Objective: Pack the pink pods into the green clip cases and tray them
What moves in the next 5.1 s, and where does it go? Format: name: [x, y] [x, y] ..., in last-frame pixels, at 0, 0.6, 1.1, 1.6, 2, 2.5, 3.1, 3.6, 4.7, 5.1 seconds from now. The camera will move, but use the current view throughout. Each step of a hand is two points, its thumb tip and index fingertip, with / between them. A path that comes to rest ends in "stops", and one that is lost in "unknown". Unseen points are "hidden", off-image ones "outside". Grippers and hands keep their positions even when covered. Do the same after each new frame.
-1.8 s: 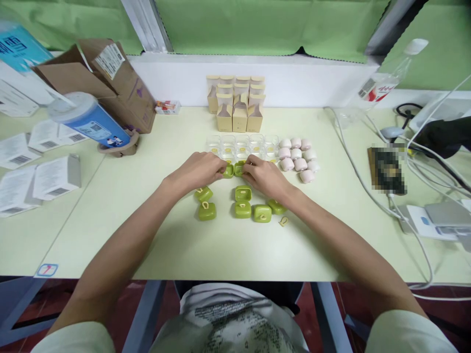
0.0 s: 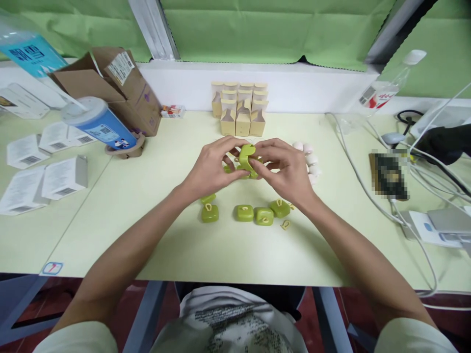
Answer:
green clip case: [247, 157] [250, 163] [236, 149] [254, 167] [271, 173] stops
green clip case: [208, 198] [208, 198] [208, 198] [208, 198] [208, 198] [208, 198] [215, 172] [243, 205] stops
left hand: [258, 174]/[254, 152] [262, 179]/[255, 157] [245, 164]/[240, 143] [256, 174]/[252, 161] [209, 179]/[208, 155] [213, 179]/[212, 159] [221, 189]/[224, 170] [234, 202]/[252, 195] [237, 209]/[255, 200] [236, 208]/[256, 199]
right hand: [252, 161]/[248, 159] [253, 165]/[249, 164] [291, 181]/[287, 184] [266, 174]/[264, 177] [278, 179]/[278, 181] [284, 169]/[283, 175] [261, 179]/[260, 188] [248, 201]/[244, 207] [246, 209]/[247, 206] [247, 209]/[249, 208]

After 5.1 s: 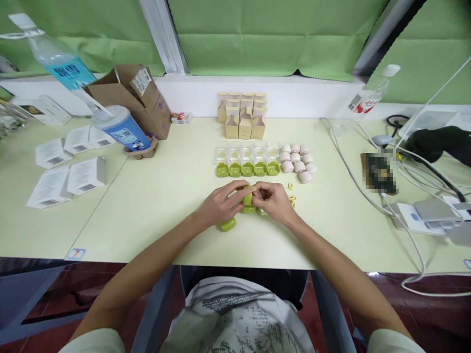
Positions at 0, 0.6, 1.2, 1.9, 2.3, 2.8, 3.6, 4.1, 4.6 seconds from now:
green clip case: [247, 196] [225, 188] stops
green clip case: [227, 225] [227, 225] [229, 223] [254, 219] [243, 218] [232, 217] hidden hidden hidden
green clip case: [248, 205] [248, 205] [248, 205] [248, 205] [248, 205] [248, 205] [260, 213] [247, 216] [248, 219]
left hand: [241, 198]/[258, 188] [227, 195]/[227, 182] [237, 230]/[237, 210] [253, 222]/[255, 214] [244, 215]/[249, 199] [231, 217]/[236, 207] [257, 228]/[263, 204] [260, 234]/[255, 209] [253, 222]/[254, 211]
right hand: [251, 198]/[253, 198] [296, 189]/[295, 190] [254, 229]/[249, 231] [255, 217]/[253, 218] [286, 203]/[287, 202] [289, 197]/[289, 197] [259, 216]/[268, 203] [255, 217]/[255, 221] [255, 220]/[253, 220]

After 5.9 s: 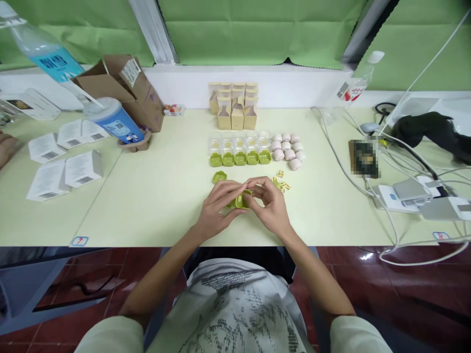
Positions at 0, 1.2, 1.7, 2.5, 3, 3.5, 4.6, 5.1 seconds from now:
green clip case: [219, 177] [219, 177] [219, 177] [219, 177] [219, 177] [219, 177] [184, 196] [197, 186]
green clip case: [242, 200] [254, 205] [255, 204] [255, 204] [255, 204] [255, 204] hidden hidden
green clip case: hidden [269, 185] [241, 198] [240, 202] [242, 206] [207, 191] [200, 202] [216, 192]
left hand: [248, 211]/[248, 187] [255, 216]/[260, 198] [247, 209]/[244, 185] [245, 208]/[247, 190] [251, 216]/[249, 196] [211, 198]/[213, 181] [187, 198]/[194, 195] [214, 197]/[214, 201]
right hand: [246, 194]/[248, 189] [268, 192]/[265, 176] [246, 199]/[248, 193] [249, 202]/[248, 203] [244, 205]/[244, 208] [293, 178]/[290, 179] [244, 209]/[245, 207] [242, 198]/[236, 194]

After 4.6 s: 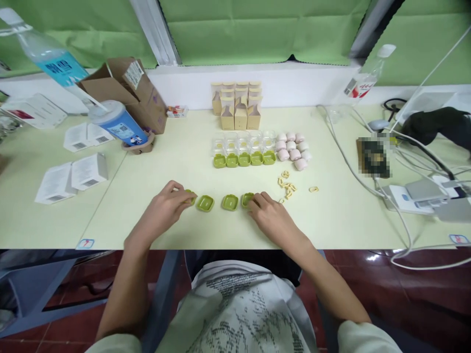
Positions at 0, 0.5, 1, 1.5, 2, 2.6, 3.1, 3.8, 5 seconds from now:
green clip case: [189, 197] [202, 186] [212, 177] [220, 170] [220, 172] [220, 173] [218, 173] [214, 172] [218, 170]
green clip case: [230, 202] [235, 195] [246, 172] stops
green clip case: [247, 200] [249, 193] [259, 172] [260, 171] [260, 170] stops
green clip case: [205, 203] [221, 192] [233, 171] stops
left hand: [192, 199]/[199, 196] [219, 198]/[219, 201] [231, 176]/[232, 179] [224, 178]/[219, 160] [226, 181]/[216, 157] [236, 182]/[215, 155] [242, 181]/[215, 153] [232, 178]/[209, 152] [233, 176]/[213, 154]
right hand: [250, 210]/[250, 207] [247, 198]/[241, 194] [260, 178]/[253, 174] [271, 176]/[264, 163] [259, 177]/[274, 153] [273, 174]/[273, 161] [266, 172]/[267, 157] [261, 173]/[267, 157] [283, 164]/[288, 160]

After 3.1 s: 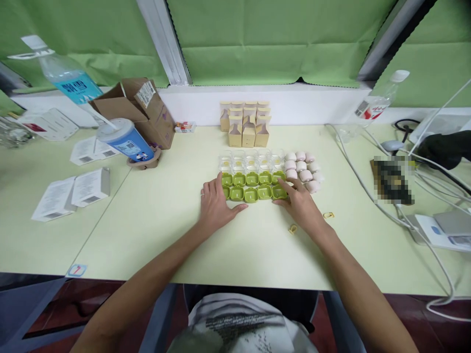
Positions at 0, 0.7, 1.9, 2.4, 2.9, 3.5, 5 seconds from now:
bunch of yellow clips: [298, 213] [298, 213] [298, 213] [297, 212] [295, 209] hidden [311, 212]
left hand: [249, 203]/[222, 172] [239, 200]/[215, 171] [240, 198]/[219, 174] [223, 186]/[214, 175] [218, 188]/[211, 175] [210, 187]/[207, 174] [229, 137]/[233, 145]
right hand: [275, 194]/[276, 178] [270, 195]/[276, 178] [295, 188]/[299, 182] [288, 210]/[295, 194] [287, 207]/[288, 199] [302, 201]/[302, 203] [265, 145]/[267, 156]

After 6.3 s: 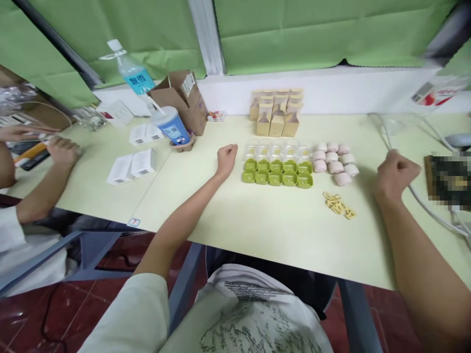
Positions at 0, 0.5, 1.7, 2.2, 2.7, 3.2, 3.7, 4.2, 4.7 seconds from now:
green clip case: [250, 166] [250, 166] [250, 166] [250, 166] [250, 166] [250, 175] [249, 184] [248, 195] [246, 195]
green clip case: [263, 166] [263, 166] [263, 166] [263, 166] [263, 166] [262, 176] [262, 185] [262, 197] [261, 196]
green clip case: [276, 167] [276, 167] [276, 167] [276, 167] [276, 167] [276, 167] [277, 167] [276, 198] [277, 198]
green clip case: [290, 167] [290, 167] [290, 167] [290, 167] [290, 167] [290, 163] [289, 166] [291, 196] [294, 195]
green clip case: [305, 168] [305, 168] [305, 168] [305, 168] [305, 168] [306, 178] [307, 188] [309, 199] [309, 202]
green clip case: [275, 178] [275, 178] [275, 178] [275, 178] [275, 178] [275, 178] [275, 179] [274, 214] [275, 213]
green clip case: [289, 179] [289, 179] [289, 179] [289, 179] [289, 179] [289, 177] [288, 179] [289, 212] [292, 211]
green clip case: [261, 177] [261, 177] [261, 177] [261, 177] [261, 177] [264, 177] [263, 179] [261, 193] [258, 210]
bunch of yellow clips: [339, 205] [339, 205] [331, 197] [333, 199] [336, 202] [336, 202] [336, 202] [336, 202] hidden
left hand: [238, 141]/[229, 156] [240, 141]/[236, 157] [240, 141]/[237, 156] [240, 140]/[235, 156] [255, 154]/[253, 157] [266, 169]/[264, 168] [261, 172]/[268, 172] [255, 206]/[269, 205] [249, 193]/[253, 184]
right hand: [393, 149]/[384, 166] [372, 163]/[377, 154] [330, 198]/[345, 200] [324, 177]/[333, 187] [313, 172]/[303, 170] [293, 171]/[289, 168] [290, 174]/[280, 172] [297, 209]/[279, 203] [300, 189]/[290, 183]

